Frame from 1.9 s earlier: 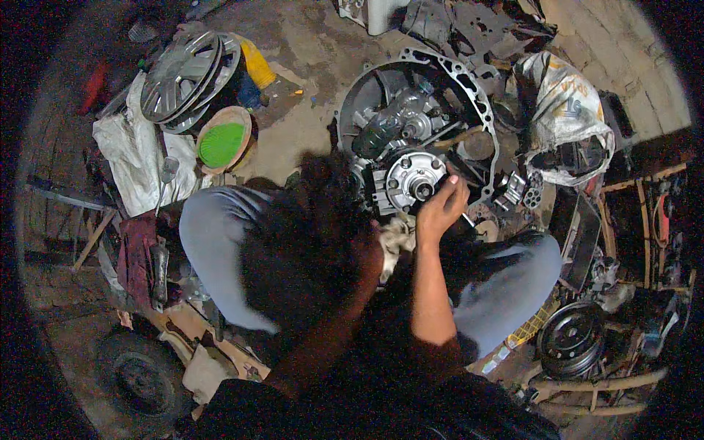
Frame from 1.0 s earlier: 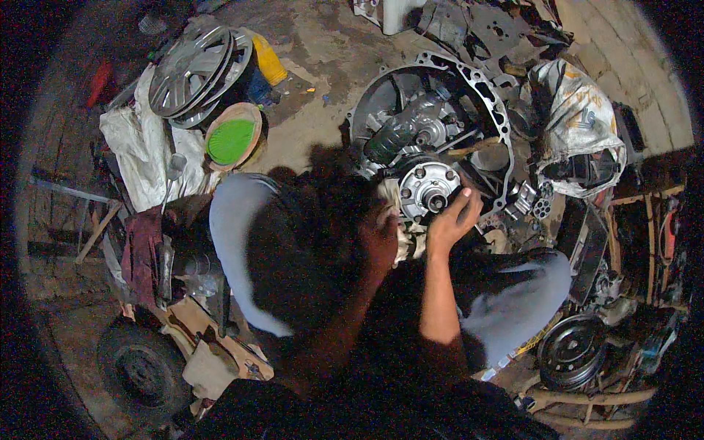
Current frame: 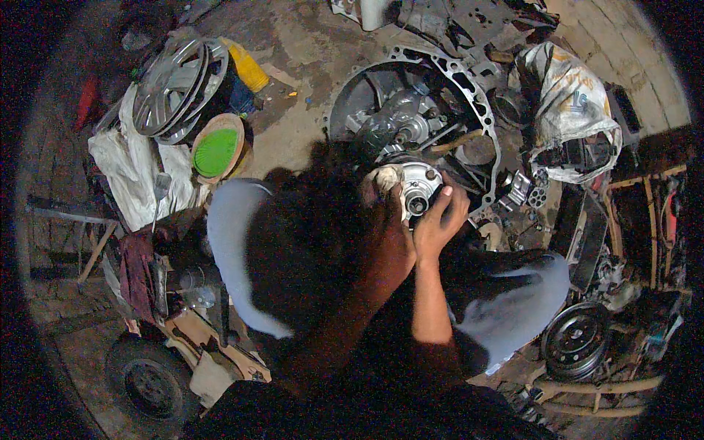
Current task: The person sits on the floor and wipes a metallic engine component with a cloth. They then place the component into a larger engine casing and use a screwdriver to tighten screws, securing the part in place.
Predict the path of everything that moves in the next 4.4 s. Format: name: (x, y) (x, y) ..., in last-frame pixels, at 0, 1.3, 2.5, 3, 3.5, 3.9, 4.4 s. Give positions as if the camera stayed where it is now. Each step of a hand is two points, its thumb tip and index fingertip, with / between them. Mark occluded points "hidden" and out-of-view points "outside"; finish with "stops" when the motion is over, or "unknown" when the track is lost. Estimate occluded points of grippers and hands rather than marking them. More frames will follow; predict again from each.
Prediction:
dirty off-white cloth: (384, 185) (430, 248) (412, 232) (414, 230) (413, 237) (411, 239) (423, 228)
left hand: (399, 222)/(393, 184) (387, 181)/(388, 160) (397, 159)/(403, 157) (397, 159)/(402, 156) (392, 157)/(400, 153) stops
right hand: (448, 187)/(444, 177) (437, 247)/(433, 241) (391, 232)/(407, 215) (395, 232)/(408, 216) (382, 244)/(393, 219) (378, 249)/(397, 225) (395, 240)/(430, 217)

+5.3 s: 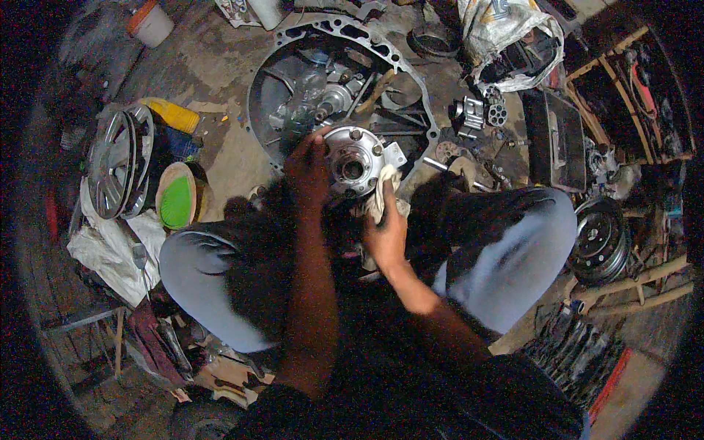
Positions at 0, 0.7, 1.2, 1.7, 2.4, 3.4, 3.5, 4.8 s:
dirty off-white cloth: (385, 192) (377, 184) (375, 184) (380, 202) (383, 189) (386, 187) (385, 187) (376, 138)
left hand: (322, 134)/(328, 131) (317, 139)/(321, 135) (321, 139)/(327, 132) (322, 137)/(329, 132) (320, 136)/(328, 131) (319, 137)/(327, 134) (320, 138)/(328, 134) (301, 143)/(317, 133)
right hand: (371, 214)/(388, 175) (367, 217)/(377, 166) (380, 204)/(376, 154) (377, 221)/(392, 175) (368, 211)/(389, 170) (392, 190)/(382, 145) (394, 188)/(380, 142) (418, 152)/(366, 130)

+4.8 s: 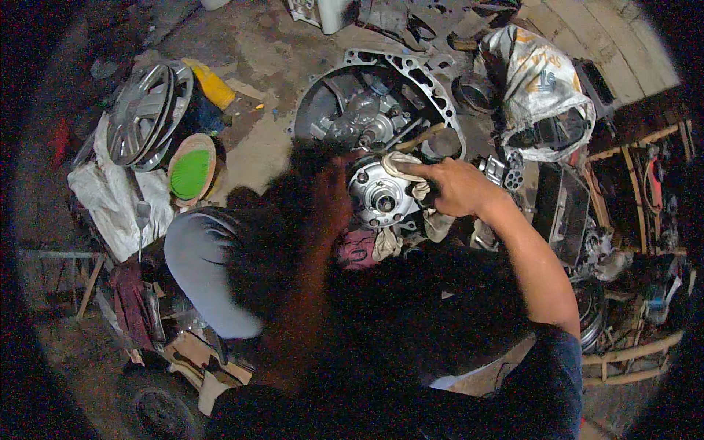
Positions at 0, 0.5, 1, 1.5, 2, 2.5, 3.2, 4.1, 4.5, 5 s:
dirty off-white cloth: (409, 178) (425, 136) (411, 176) (400, 180) (373, 188) (398, 172) (390, 179) (404, 178) (404, 175) (410, 217)
round silver engine component: (381, 191) (378, 188) (388, 205) (391, 208) (382, 205) (388, 202) (383, 202) (380, 198) stops
left hand: (343, 163)/(358, 157) (342, 196)/(354, 153) (353, 213)/(339, 192) (353, 208)/(339, 189) (348, 207)/(338, 186) (341, 212)/(344, 187) (337, 209)/(340, 185) (332, 207)/(339, 182) stops
right hand: (442, 203)/(402, 169) (452, 158)/(423, 115) (446, 189)/(397, 176) (424, 187)/(379, 173) (406, 199)/(365, 180) (437, 199)/(399, 175) (406, 199)/(394, 185) (420, 232)/(400, 182) (416, 218)/(406, 167) (408, 260)/(406, 216)

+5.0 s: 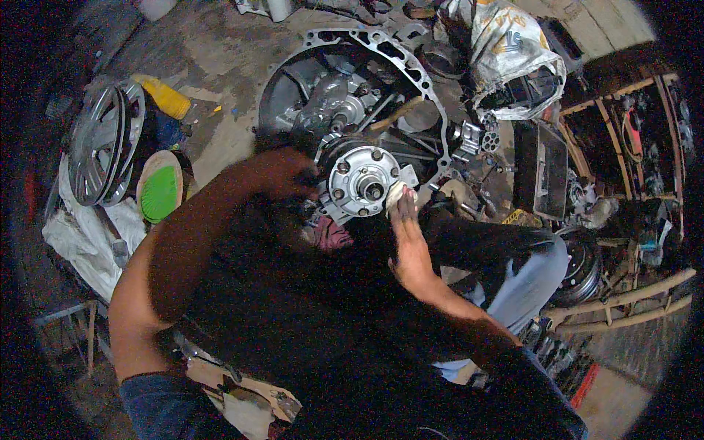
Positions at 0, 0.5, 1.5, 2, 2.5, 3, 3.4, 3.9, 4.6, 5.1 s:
dirty off-white cloth: (397, 198) (392, 187) (406, 171) (404, 182) (405, 165) (405, 203) (403, 182) (408, 199) (402, 194) (403, 193)
left hand: (314, 198)/(313, 174) (309, 194)/(306, 178) (310, 197)/(316, 177) (310, 193)/(324, 173) (302, 192)/(316, 178) (313, 183)/(324, 169) (305, 195)/(321, 174) (315, 167)/(325, 163) (304, 188)/(316, 174) (308, 185)/(321, 172)
right hand: (402, 242)/(394, 198) (393, 217)/(392, 180) (400, 201)/(411, 169) (399, 214)/(404, 177) (402, 198)/(407, 164) (378, 239)/(386, 196) (374, 229)/(397, 177) (369, 240)/(405, 193) (366, 234)/(402, 187) (368, 233)/(408, 190)

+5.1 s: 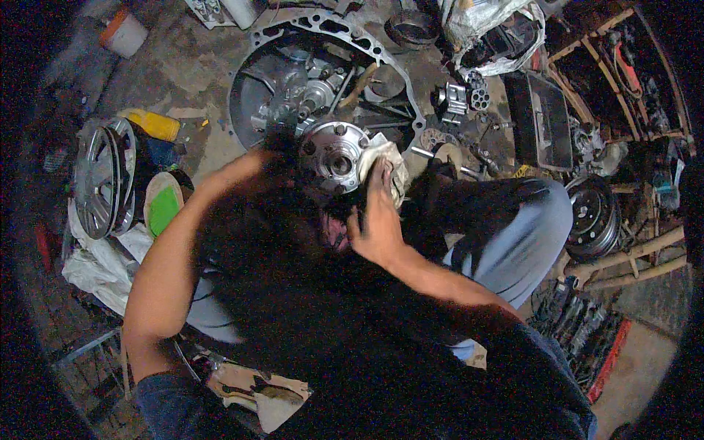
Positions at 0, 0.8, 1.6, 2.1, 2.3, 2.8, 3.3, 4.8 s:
dirty off-white cloth: (383, 165) (384, 147) (370, 209) (290, 192) (311, 176) (319, 176) (306, 160) (309, 171)
left hand: (290, 176)/(302, 161) (285, 183)/(284, 165) (371, 230)/(360, 217) (297, 196)/(286, 187) (341, 185)/(322, 170) (351, 193)/(339, 179) (332, 173)/(305, 158) (338, 189)/(322, 173)
right hand: (356, 212)/(385, 160) (393, 159)/(417, 126) (397, 184)/(384, 159) (396, 139)/(385, 132) (386, 127)/(379, 117) (372, 134)/(364, 108) stops

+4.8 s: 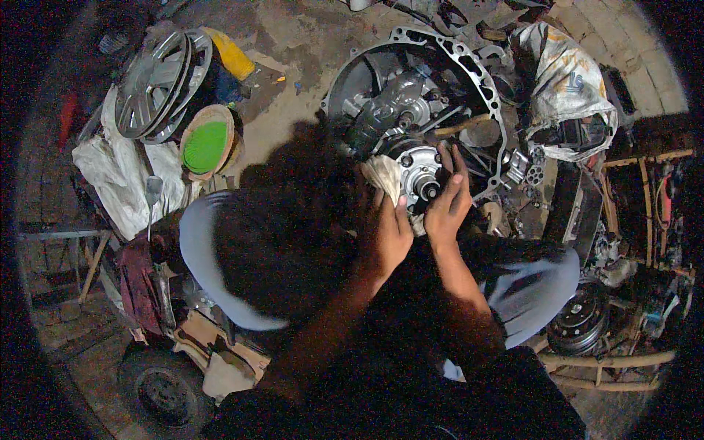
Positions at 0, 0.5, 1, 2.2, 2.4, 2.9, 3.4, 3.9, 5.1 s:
dirty off-white cloth: (383, 178) (385, 191) (387, 186) (382, 192) (385, 188) (386, 175) (389, 178) (390, 176) (358, 194)
left hand: (402, 206)/(393, 185) (405, 219)/(398, 200) (406, 217)/(394, 192) (399, 230)/(395, 211) (404, 222)/(397, 203) (403, 206)/(391, 179) (401, 203)/(389, 176) (406, 199)/(394, 173) (379, 209)/(362, 181)

